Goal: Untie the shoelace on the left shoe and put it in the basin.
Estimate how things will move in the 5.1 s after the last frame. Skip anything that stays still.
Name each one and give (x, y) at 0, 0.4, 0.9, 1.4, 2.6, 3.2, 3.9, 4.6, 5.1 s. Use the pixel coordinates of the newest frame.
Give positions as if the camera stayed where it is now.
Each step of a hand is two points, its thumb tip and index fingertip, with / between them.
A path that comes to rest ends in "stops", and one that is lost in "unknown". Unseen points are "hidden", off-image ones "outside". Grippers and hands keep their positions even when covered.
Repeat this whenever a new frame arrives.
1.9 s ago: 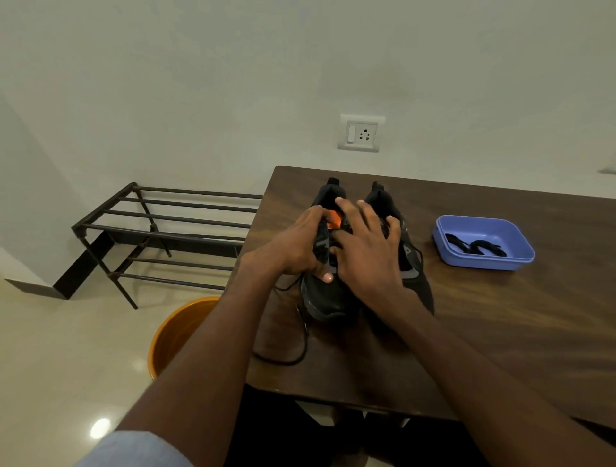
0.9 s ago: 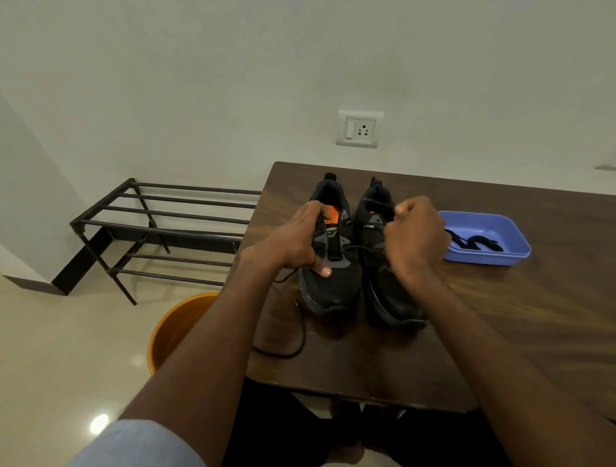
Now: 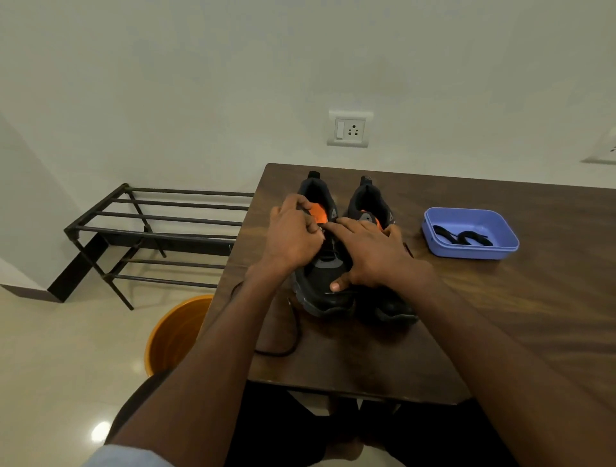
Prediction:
black shoelace: (321, 241) (327, 245) (324, 242) (322, 237) (308, 230) (305, 236) (314, 231) (326, 242) (320, 243)
left hand: (316, 234)/(316, 240) (329, 241)/(326, 234) (322, 240)/(314, 239) (326, 241)/(321, 230) (297, 193)/(307, 199) (309, 197)/(312, 202) (311, 210)/(314, 214) (329, 240)/(326, 241) (324, 239)/(323, 240)

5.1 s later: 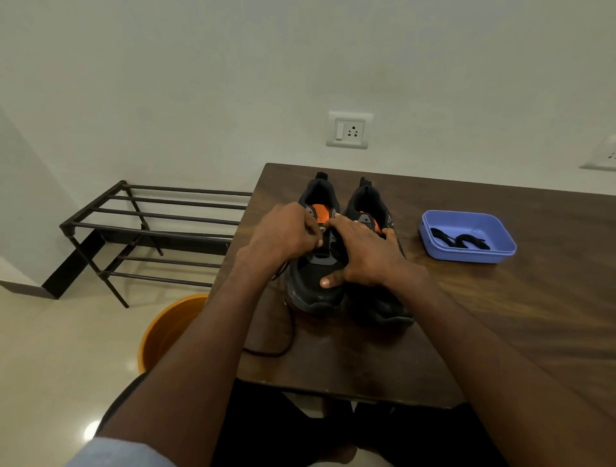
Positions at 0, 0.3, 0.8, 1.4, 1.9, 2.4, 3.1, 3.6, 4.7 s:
black shoelace: (318, 243) (279, 264) (266, 288) (267, 287) (270, 287) (280, 289) (318, 240) (353, 225) (353, 226)
left hand: (321, 239)/(320, 240) (292, 213)/(285, 227) (315, 281)/(323, 219) (314, 278)/(320, 208) (317, 279)/(318, 207) (316, 277)/(318, 209) (317, 277)/(319, 208) (317, 276)/(320, 210) (319, 277)/(317, 232)
right hand: (321, 280)/(329, 216) (317, 247)/(319, 238) (327, 241)/(329, 243) (322, 245)/(322, 241) (321, 247)/(319, 236) (346, 233)/(343, 214) (323, 248)/(322, 234) (388, 202)/(376, 199) (368, 219)/(360, 225)

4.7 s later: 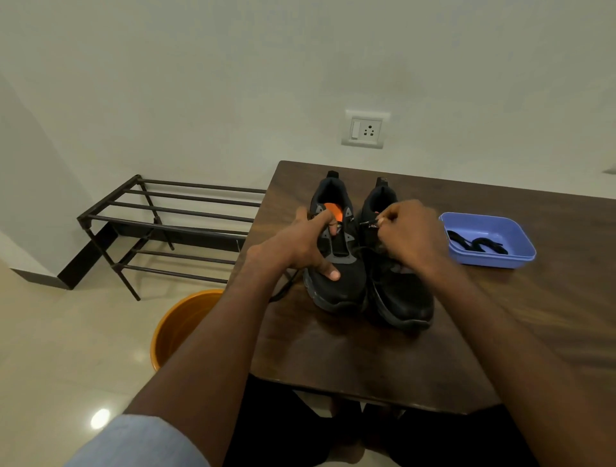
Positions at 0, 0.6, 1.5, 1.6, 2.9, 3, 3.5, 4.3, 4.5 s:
black shoelace: (371, 226) (366, 250) (414, 206) (437, 188) (372, 230) (397, 228) (407, 227) (378, 233) (359, 232)
left hand: (335, 277)/(333, 231) (344, 277)/(335, 206) (343, 279)/(337, 207) (345, 279)/(337, 206) (343, 278)/(336, 207) (343, 277)/(335, 207) (345, 278)/(338, 208) (371, 223)/(380, 238) (349, 221)/(363, 219)
right hand: (386, 220)/(377, 226) (371, 223)/(363, 229) (406, 188)/(400, 184) (442, 169)/(438, 167) (370, 235)/(364, 235) (387, 221)/(378, 219) (405, 207)/(411, 205) (386, 195)/(386, 194) (362, 243)/(360, 232)

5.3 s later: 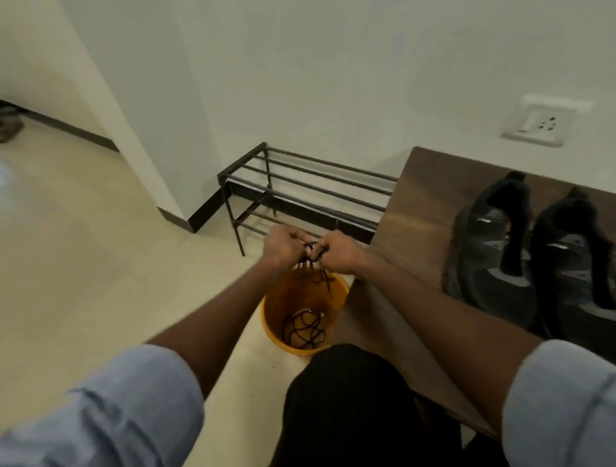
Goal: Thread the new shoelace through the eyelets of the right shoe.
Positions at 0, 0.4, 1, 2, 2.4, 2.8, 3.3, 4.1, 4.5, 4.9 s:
black shoelace: (312, 258) (303, 323) hidden hidden hidden hidden hidden hidden hidden hidden
left hand: (307, 252)/(309, 246) (298, 274)/(297, 276) (482, 229)/(477, 221) outside outside outside outside outside outside outside
right hand: (316, 263)/(311, 262) (306, 281)/(308, 277) (519, 238)/(503, 230) outside outside outside outside outside outside outside

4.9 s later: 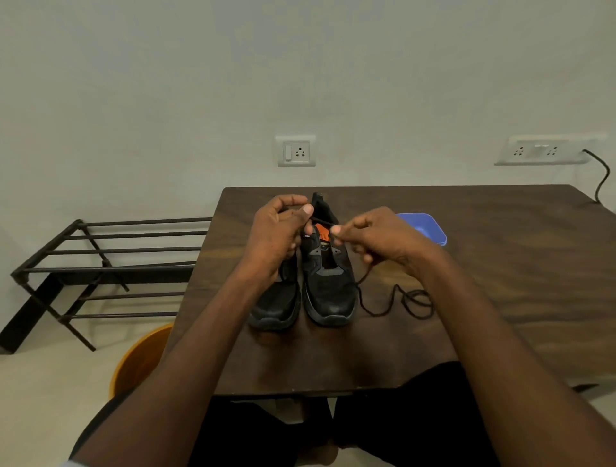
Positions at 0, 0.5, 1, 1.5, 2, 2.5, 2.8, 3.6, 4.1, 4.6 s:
black shoelace: (395, 297) (403, 298) (397, 299) (391, 302) (389, 303) (385, 303) (387, 303) (388, 296) (389, 299) (382, 299)
left hand: (309, 207)/(307, 203) (328, 226)/(321, 224) (331, 238)/(328, 238) (339, 270)/(335, 256) (339, 271)/(336, 259) (333, 264)/(338, 267) (329, 263)/(329, 270) (311, 233)/(315, 233) (313, 277)/(327, 249) (314, 276)/(321, 257)
right hand: (332, 230)/(342, 249) (332, 251)/(326, 249) (341, 251)/(336, 249) (357, 258)/(355, 263) (347, 264)/(348, 266) (347, 266)/(342, 258) (346, 273)/(327, 252) (326, 237)/(321, 245) (342, 263)/(335, 266) (334, 268)/(327, 269)

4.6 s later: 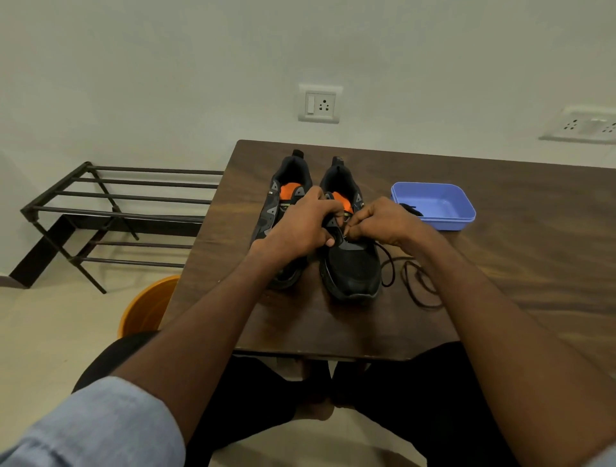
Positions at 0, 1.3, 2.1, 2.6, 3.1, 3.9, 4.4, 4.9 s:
black shoelace: (402, 270) (397, 272) (393, 270) (393, 270) (401, 269) (384, 264) (336, 222) (328, 221)
left hand: (330, 239)/(341, 220) (331, 240)/(342, 223) (336, 248)/(340, 217) (331, 244)/(333, 231) (330, 201)/(332, 203) (314, 164)/(311, 172) (301, 142)/(305, 155) (312, 156)/(314, 168)
right hand: (352, 233)/(345, 233) (354, 238)/(349, 238) (352, 234)/(348, 234) (355, 234)/(354, 239) (357, 246)/(345, 226) (335, 260)/(339, 198) stops

